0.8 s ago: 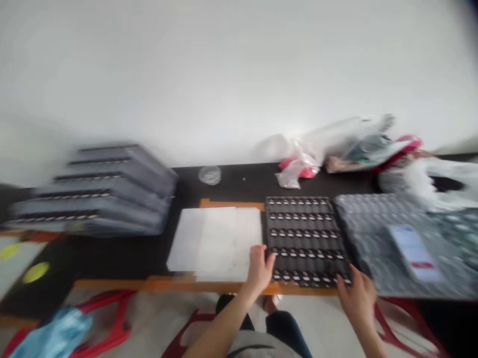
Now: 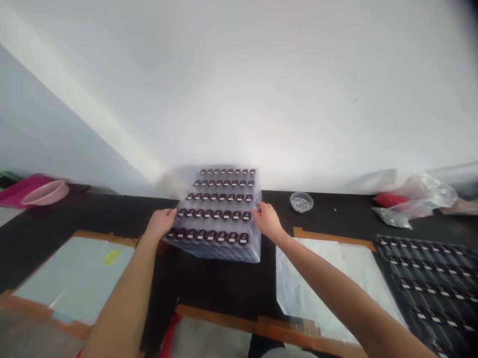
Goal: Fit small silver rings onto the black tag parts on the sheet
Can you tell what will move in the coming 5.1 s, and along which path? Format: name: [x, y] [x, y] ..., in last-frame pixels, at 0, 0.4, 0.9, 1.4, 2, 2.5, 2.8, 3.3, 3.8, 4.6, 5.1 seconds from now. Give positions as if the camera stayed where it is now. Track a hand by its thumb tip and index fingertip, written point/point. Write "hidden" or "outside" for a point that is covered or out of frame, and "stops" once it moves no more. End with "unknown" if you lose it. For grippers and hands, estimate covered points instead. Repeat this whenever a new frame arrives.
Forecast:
clear plastic sheet tray of black tags: [218, 202] [218, 200] [217, 198] [231, 194] [349, 257] [328, 272] [323, 267] [323, 270] [319, 268] [317, 263] [317, 263]
right hand: [253, 210]/[255, 206] [250, 213]/[250, 209] [249, 211]/[251, 202] [284, 213]/[284, 203] [427, 297]/[418, 279] [376, 294]/[370, 283] [373, 292]/[368, 280] [379, 293]/[378, 291] [379, 294]/[377, 291] [379, 295]/[376, 291] [379, 274]/[375, 269]

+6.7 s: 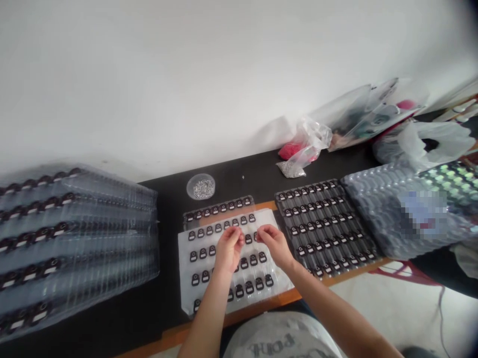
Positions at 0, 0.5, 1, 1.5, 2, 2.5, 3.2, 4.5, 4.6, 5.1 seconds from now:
left hand: [241, 231]/[239, 229] [239, 229]/[237, 227] [243, 226]/[241, 224] [244, 227]/[241, 225] [246, 200]/[249, 200] [248, 199]/[250, 201] [249, 199]/[251, 200] [246, 238]/[247, 237] [244, 239]/[245, 237] [241, 242]/[242, 242]
right hand: [260, 231]/[259, 233] [264, 234]/[264, 237] [272, 235]/[271, 238] [272, 237]/[272, 240] [285, 241]/[283, 244] [291, 240]/[289, 244] [292, 244]/[290, 248] [253, 239]/[246, 237] [251, 239]/[247, 237] [246, 242]/[242, 244]

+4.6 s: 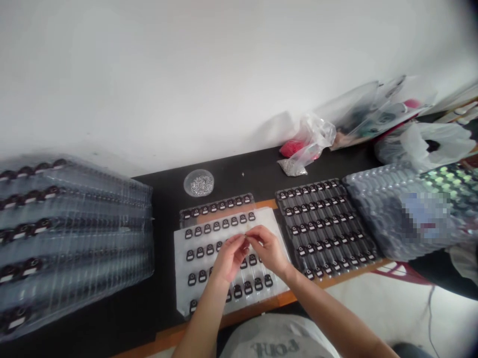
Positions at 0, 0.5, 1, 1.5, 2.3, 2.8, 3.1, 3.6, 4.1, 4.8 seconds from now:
left hand: [244, 238]/[245, 237] [241, 242]/[242, 242] [242, 242]/[243, 243] [237, 200]/[240, 202] stops
right hand: [252, 238]/[247, 237] [247, 242]/[242, 244] [247, 241]/[243, 243] [267, 244]/[265, 244] [276, 245]/[275, 246] stops

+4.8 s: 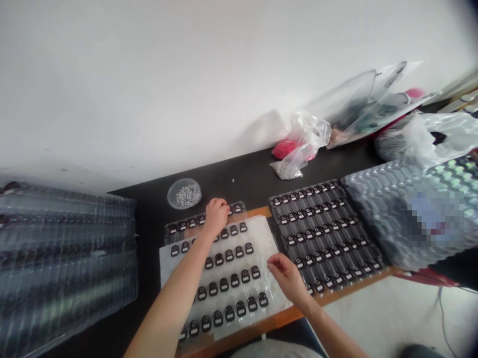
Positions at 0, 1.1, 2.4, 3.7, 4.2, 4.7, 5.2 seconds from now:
left hand: [228, 209]/[230, 211] [190, 202]/[192, 202] [226, 246]/[229, 256] [232, 257]/[233, 259] [228, 256]/[229, 256] [231, 260]/[234, 261] [232, 261]/[234, 262]
right hand: [270, 265]/[269, 265] [264, 271]/[263, 272] [232, 251]/[227, 248] [236, 258]/[232, 259] [235, 259]/[227, 258] [235, 258]/[231, 258] [237, 260]/[234, 263]

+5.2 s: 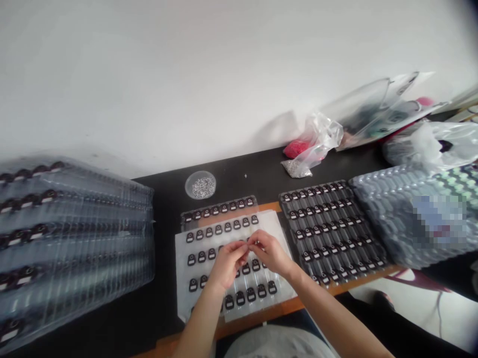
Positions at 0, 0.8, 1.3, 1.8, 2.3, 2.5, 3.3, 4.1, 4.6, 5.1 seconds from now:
left hand: [249, 246]/[250, 247] [232, 211]/[234, 212] [234, 205]/[234, 208] [234, 205]/[234, 208] [229, 209]/[234, 206] [229, 210]/[235, 207] [231, 211]/[235, 207] [206, 189]/[209, 187] [204, 185]/[206, 186] [219, 211]/[221, 209]
right hand: [253, 245]/[250, 248] [264, 249]/[262, 249] [274, 253]/[272, 253] [274, 252]/[273, 253] [275, 254]/[274, 255] [274, 255]/[273, 256] [273, 256]/[271, 257] [270, 257]/[270, 258] [269, 257]/[269, 259] [267, 258]/[266, 260]

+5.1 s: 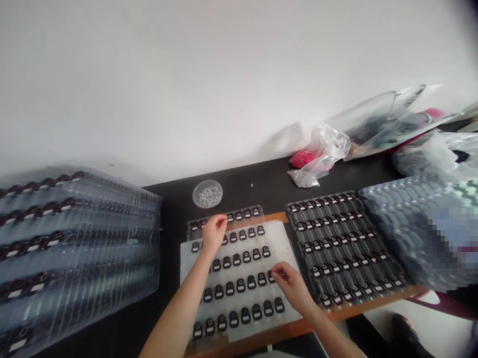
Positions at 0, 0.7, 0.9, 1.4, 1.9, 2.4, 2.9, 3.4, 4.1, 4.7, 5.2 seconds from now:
left hand: [225, 221]/[227, 219] [228, 218]/[231, 218] [228, 219]/[232, 218] [230, 217]/[234, 218] [230, 216]/[234, 218] [231, 215]/[233, 217] [229, 218]/[234, 219] [229, 220]/[234, 219] [226, 219]/[231, 216] [214, 198]/[215, 201] [212, 200]/[214, 202]

